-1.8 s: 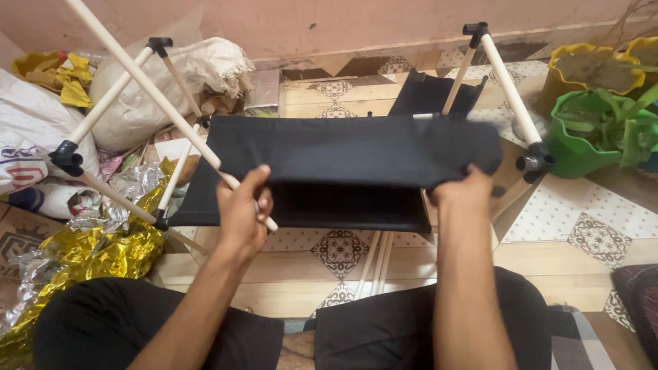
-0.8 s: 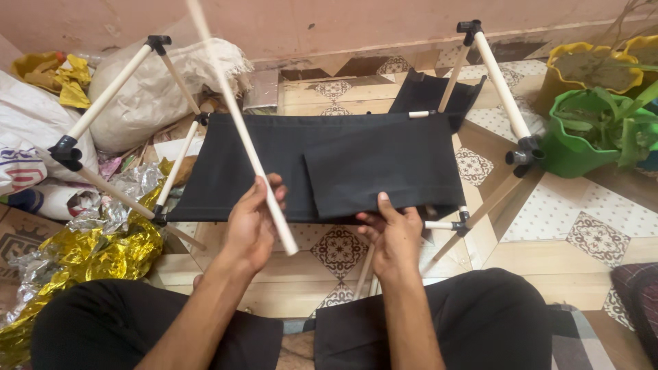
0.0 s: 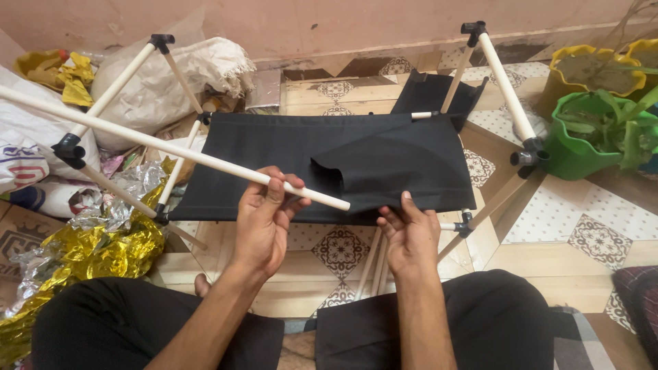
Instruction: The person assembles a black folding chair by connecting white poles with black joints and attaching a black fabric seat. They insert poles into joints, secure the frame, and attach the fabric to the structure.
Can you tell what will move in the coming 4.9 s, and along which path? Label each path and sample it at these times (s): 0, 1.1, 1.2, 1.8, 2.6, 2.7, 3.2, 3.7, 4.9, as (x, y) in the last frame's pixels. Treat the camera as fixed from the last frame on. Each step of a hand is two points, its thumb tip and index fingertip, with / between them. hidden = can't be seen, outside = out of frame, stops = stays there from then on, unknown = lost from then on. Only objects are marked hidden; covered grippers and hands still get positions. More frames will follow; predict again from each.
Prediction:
black fabric sheet: (396, 170) (387, 167) (387, 167) (386, 165) (404, 167) (402, 168) (448, 175) (443, 164) (306, 163)
white pole: (164, 147) (145, 200) (150, 188) (160, 204) (263, 204) (263, 204) (336, 195) (310, 198) (449, 208)
left hand: (274, 180)/(281, 177) (308, 195)/(313, 189) (318, 195)/(321, 189) (333, 201)/(334, 191) (331, 201)/(329, 202) (329, 199)/(326, 199) (273, 186)/(280, 190) (263, 188)/(271, 189) (163, 179)/(169, 185)
right hand: (406, 193)/(410, 200) (384, 190)/(386, 198) (386, 191)/(384, 197) (382, 192)/(374, 198) (386, 192)/(377, 199) (382, 190)/(373, 195) (412, 192)/(401, 195) (373, 194)/(367, 205) (417, 199)/(406, 207)

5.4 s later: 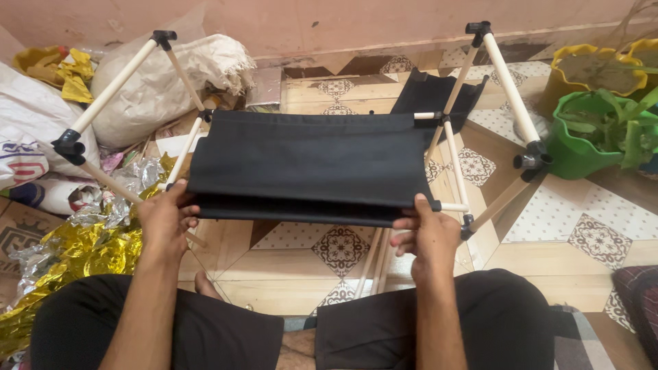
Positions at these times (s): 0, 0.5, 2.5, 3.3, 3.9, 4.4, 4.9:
black fabric sheet: (308, 162) (309, 168) (299, 162) (306, 178) (311, 187) (310, 179) (308, 178)
white pole: (381, 257) (382, 243) (383, 157) (434, 227) (534, 152) (565, 182) (562, 190)
left hand: (182, 181)/(183, 191) (191, 191)/(177, 203) (181, 137)/(189, 134) (287, 166)/(289, 154) (305, 195)/(302, 160) (297, 173)/(293, 161) (290, 173)/(286, 163)
right hand: (420, 197)/(408, 218) (375, 252)/(387, 262) (348, 269)/(346, 296) (388, 289)/(378, 308) (493, 156)/(461, 166) (512, 162)/(492, 162) (520, 167)/(497, 164)

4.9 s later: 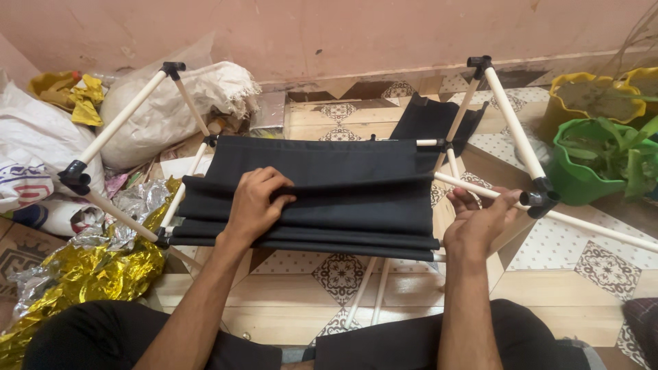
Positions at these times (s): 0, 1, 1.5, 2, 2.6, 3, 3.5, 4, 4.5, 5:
black fabric sheet: (311, 203) (311, 208) (310, 210) (299, 212) (282, 207) (289, 209) stops
white pole: (565, 219) (563, 220) (567, 191) (553, 160) (505, 207) (506, 207) (478, 205) (458, 207) (428, 212) (423, 220)
left hand: (292, 197)/(288, 187) (291, 197)/(287, 187) (300, 199)/(297, 189) (320, 209)/(326, 201) (352, 217)/(347, 206) (342, 209)/(341, 198) (371, 212)/(372, 198) (366, 211)/(366, 200) (360, 212)/(365, 202) (361, 215)/(369, 205)
right hand: (522, 194)/(499, 190) (520, 197)/(494, 192) (482, 183)/(459, 189) (401, 194)/(394, 191) (489, 188)/(458, 180) (487, 197)/(450, 194) (444, 191)/(408, 187) (447, 191)/(422, 189) (460, 201)/(440, 194) (448, 211)/(420, 212)

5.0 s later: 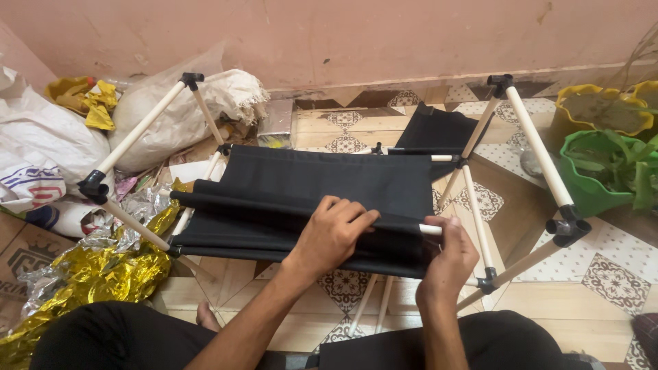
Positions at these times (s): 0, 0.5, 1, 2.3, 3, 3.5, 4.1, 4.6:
black fabric sheet: (296, 221) (296, 221) (296, 222) (317, 200) stops
white pole: (430, 230) (428, 229) (439, 234) (467, 203) (449, 207) stops
left hand: (367, 225)/(375, 214) (367, 225)/(374, 215) (370, 227)/(375, 216) (190, 227)/(188, 217) (195, 230)/(189, 217) (204, 230)/(193, 220) stops
right hand: (455, 221)/(427, 223) (448, 223)/(444, 221) (426, 224)/(422, 226) (460, 190)/(452, 195) (409, 245)/(423, 242) (436, 261)/(453, 253) (425, 250)/(452, 242) (436, 255)/(437, 238)

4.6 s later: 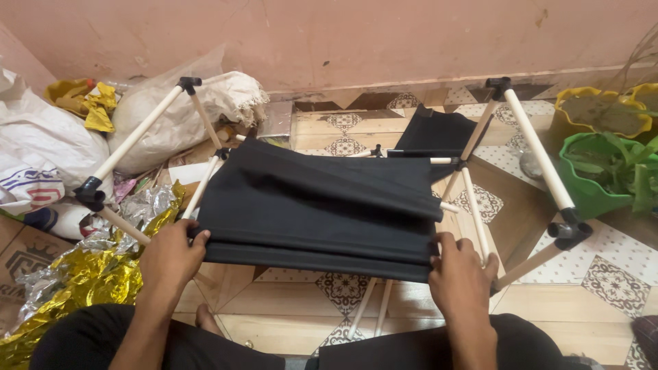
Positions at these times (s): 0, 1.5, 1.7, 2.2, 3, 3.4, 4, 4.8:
white pole: hidden (155, 209) (156, 209) (487, 231) (505, 238) (504, 239) (510, 240) (511, 243)
white pole frame with black joints and fabric: (386, 169) (386, 169) (386, 169) (386, 169) (386, 169) (386, 169) (307, 247) (305, 249)
left hand: (207, 232)/(195, 224) (177, 206)/(177, 205) (175, 206)/(177, 205) (175, 207)/(179, 203) (131, 193)/(137, 188) (77, 219)/(82, 218) (79, 201)/(70, 187) (77, 201)/(68, 188)
right hand: (437, 257)/(438, 239) (452, 235)/(466, 216) (464, 233)/(478, 220) (425, 222)/(401, 235) (403, 212)/(387, 222) stops

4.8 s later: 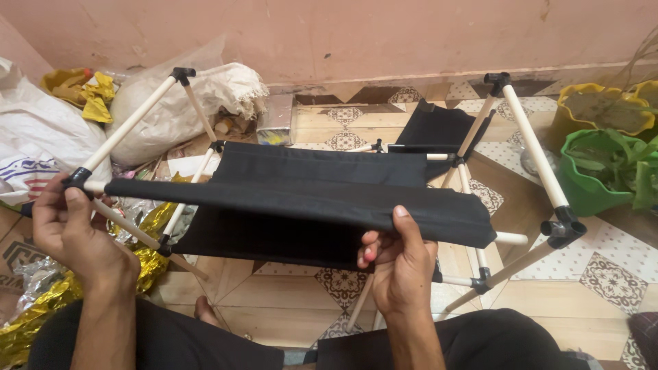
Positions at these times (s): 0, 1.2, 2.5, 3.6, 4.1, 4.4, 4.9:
white pole: (510, 238) (528, 229) (529, 229) hidden (527, 224) stops
white pole frame with black joints and fabric: (303, 244) (305, 241) (320, 245) (312, 242) stops
left hand: (74, 192)/(64, 179) (78, 190)/(69, 183) (245, 206)/(229, 181) (523, 240)/(526, 229) (118, 162)/(114, 162) (60, 178)/(67, 178) (74, 171)/(80, 176)
right hand: (401, 210)/(385, 217) (400, 201)/(383, 204) (587, 223)/(584, 188) (572, 223)/(560, 228) (585, 209)/(572, 208) (562, 204)/(539, 230) (555, 202)/(538, 229)

